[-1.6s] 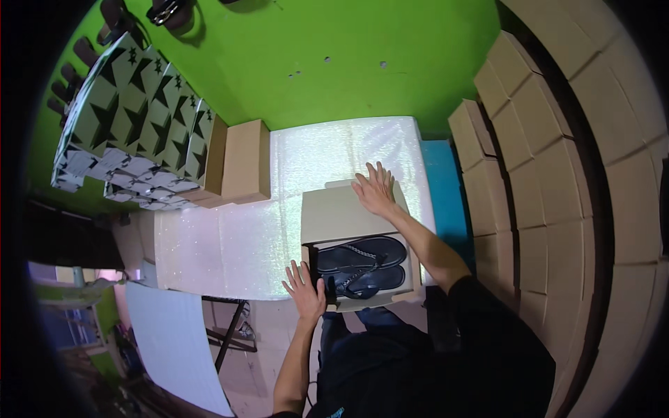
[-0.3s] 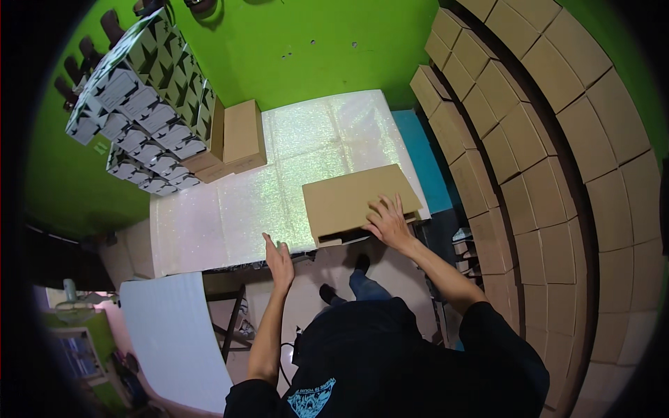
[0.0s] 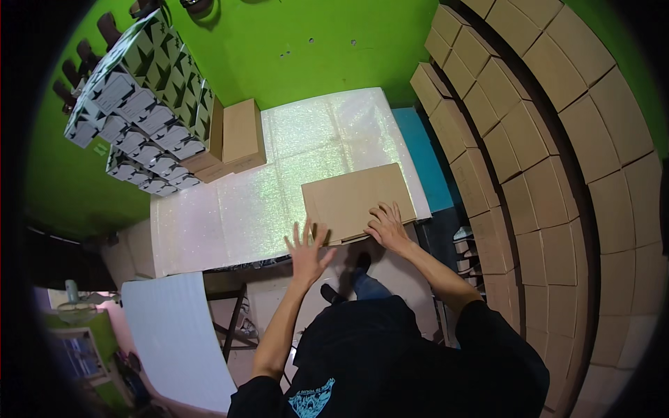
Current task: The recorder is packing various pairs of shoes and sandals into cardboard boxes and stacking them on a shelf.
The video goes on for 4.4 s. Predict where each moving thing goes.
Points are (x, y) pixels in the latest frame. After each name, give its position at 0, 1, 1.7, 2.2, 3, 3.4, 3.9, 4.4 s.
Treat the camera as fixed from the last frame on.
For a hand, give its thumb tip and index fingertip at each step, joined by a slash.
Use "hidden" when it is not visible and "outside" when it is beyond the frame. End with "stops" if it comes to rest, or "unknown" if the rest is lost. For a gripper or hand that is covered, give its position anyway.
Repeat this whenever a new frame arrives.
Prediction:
wide brown cardboard shoebox: (358, 204) (356, 189) (356, 189) (353, 190) (380, 382) outside outside outside
left hand: (327, 247)/(316, 223) (337, 240)/(338, 236) (335, 241)/(335, 238) (323, 243)/(325, 238) (330, 386)/(332, 384) outside outside outside
right hand: (367, 233)/(370, 224) (383, 230)/(388, 225) (380, 228)/(380, 226) (376, 229)/(378, 227) (381, 386)/(383, 385) outside outside outside

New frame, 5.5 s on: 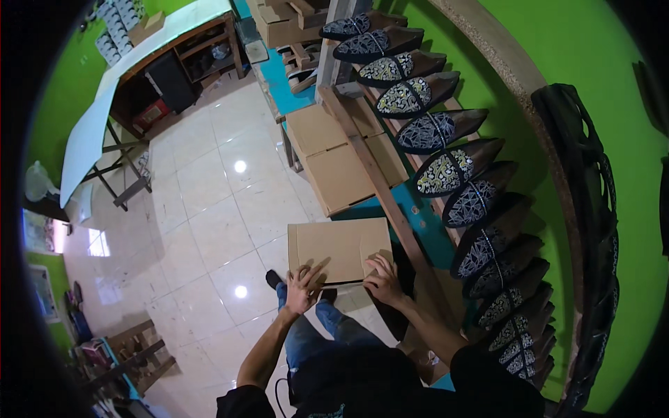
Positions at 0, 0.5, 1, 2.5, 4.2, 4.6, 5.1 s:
wide brown cardboard shoebox: (339, 252) (353, 240) (363, 229) (363, 229) hidden hidden hidden
left hand: (320, 290)/(324, 280) (349, 282)/(348, 277) (318, 268)/(327, 251) (336, 258)/(341, 240) (147, 83)/(138, 79) (139, 54)/(133, 49) (146, 36)/(142, 30)
right hand: (365, 283)/(367, 283) (360, 285)/(360, 272) (332, 285)/(337, 263) (343, 269)/(349, 249) (152, 65)/(153, 52) (148, 44)/(150, 33) unknown

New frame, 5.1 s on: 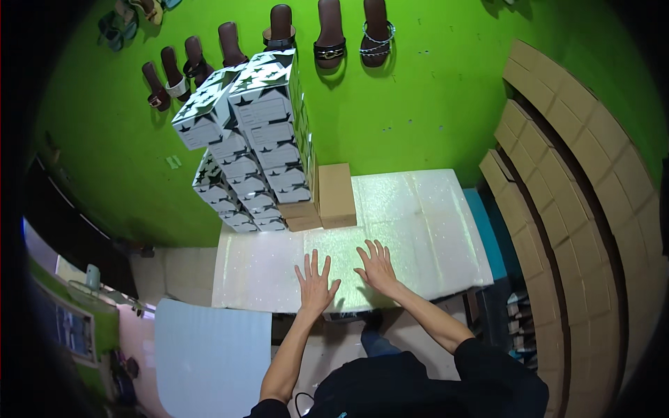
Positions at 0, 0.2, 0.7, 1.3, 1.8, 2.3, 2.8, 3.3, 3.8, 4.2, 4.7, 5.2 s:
narrow brown cardboard shoebox: (337, 195) (337, 195) (337, 195) (341, 188) (366, 224) (375, 260) (409, 267) (435, 265) (450, 258) (440, 266) stops
left hand: (339, 282)/(328, 258) (342, 263)/(330, 240) (344, 250)/(335, 226) (333, 207)/(333, 183) (348, 266)/(335, 219) (343, 263)/(348, 253) (394, 280)/(400, 268) (435, 285)/(437, 273) (422, 227)/(426, 210) (406, 249)/(404, 229) (403, 280)/(391, 255) (407, 283)/(400, 282)

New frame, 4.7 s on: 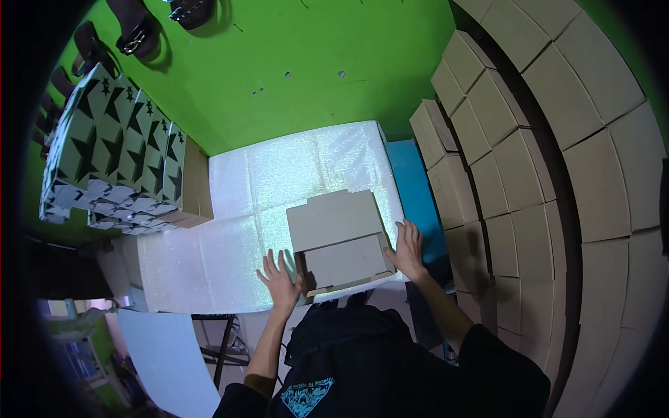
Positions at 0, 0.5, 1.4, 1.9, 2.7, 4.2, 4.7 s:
left hand: (300, 278)/(280, 253) (307, 280)/(299, 278) (321, 294)/(289, 274) (349, 363)/(328, 340) (374, 376)/(373, 356) (419, 306)/(421, 297) (429, 308)/(431, 287)
right hand: (388, 250)/(399, 224) (382, 259)/(389, 251) (376, 281)/(395, 252) (375, 347)/(390, 329) (397, 372)/(413, 358) (423, 311)/(435, 305) (417, 318)/(434, 308)

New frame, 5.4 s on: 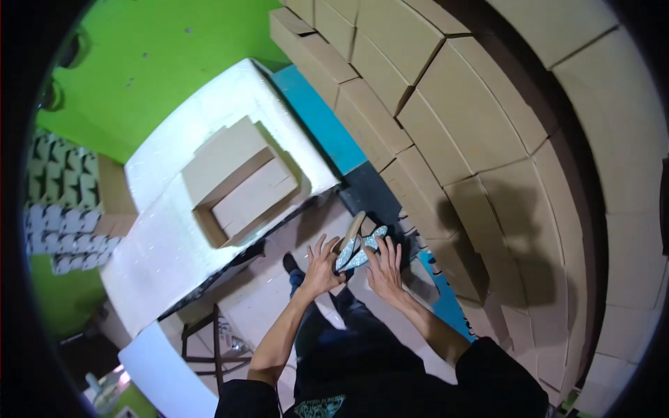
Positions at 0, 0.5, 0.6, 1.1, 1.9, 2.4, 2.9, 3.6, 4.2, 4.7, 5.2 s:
silver glitter heeled shoe: (349, 243) (284, 271) (272, 268) (233, 192) (245, 194) (243, 189) (239, 185) (235, 188) (235, 188) (235, 188) hidden
silver glitter heeled shoe: (365, 250) (301, 297) (290, 289) (240, 204) (249, 201) (246, 199) (247, 198) (248, 196) (248, 196) (248, 196) hidden
left hand: (340, 276)/(337, 260) (279, 312)/(270, 286) (267, 306)/(259, 278) (233, 221)/(232, 197) (242, 218)/(238, 202) (242, 209)/(237, 191) (232, 198)/(228, 184) (227, 221)/(205, 214) (226, 210)/(203, 203) (227, 208)/(206, 202) (189, 222)/(177, 213)
right hand: (367, 269)/(366, 249) (320, 286)/(288, 258) (313, 278)/(275, 249) (273, 204)/(254, 172) (272, 207)/(255, 181) (267, 201)/(261, 192) (270, 203)/(261, 192) (274, 177)/(278, 146) (257, 171)/(260, 140) (221, 133)/(231, 130) (266, 213)/(270, 203)

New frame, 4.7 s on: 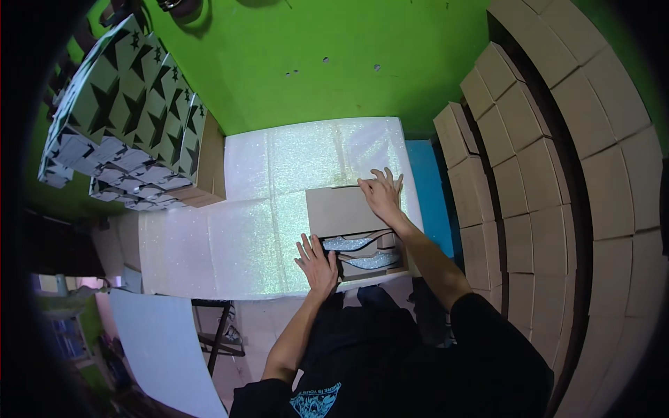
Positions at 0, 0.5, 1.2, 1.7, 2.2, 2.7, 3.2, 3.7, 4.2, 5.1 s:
narrow brown cardboard shoebox: (358, 245) (360, 253) (357, 249) (365, 285) (399, 389) outside outside outside outside (410, 312)
left hand: (332, 253)/(313, 236) (297, 252)/(284, 234) (344, 280)/(348, 262) (335, 321)/(335, 322) (367, 409)/(367, 415) outside outside outside outside (389, 333)/(395, 326)
right hand: (360, 187)/(365, 186) (372, 278)/(380, 272) (371, 272)/(379, 252) (381, 316)/(391, 314) (412, 403)/(418, 405) outside outside outside outside (418, 332)/(424, 332)

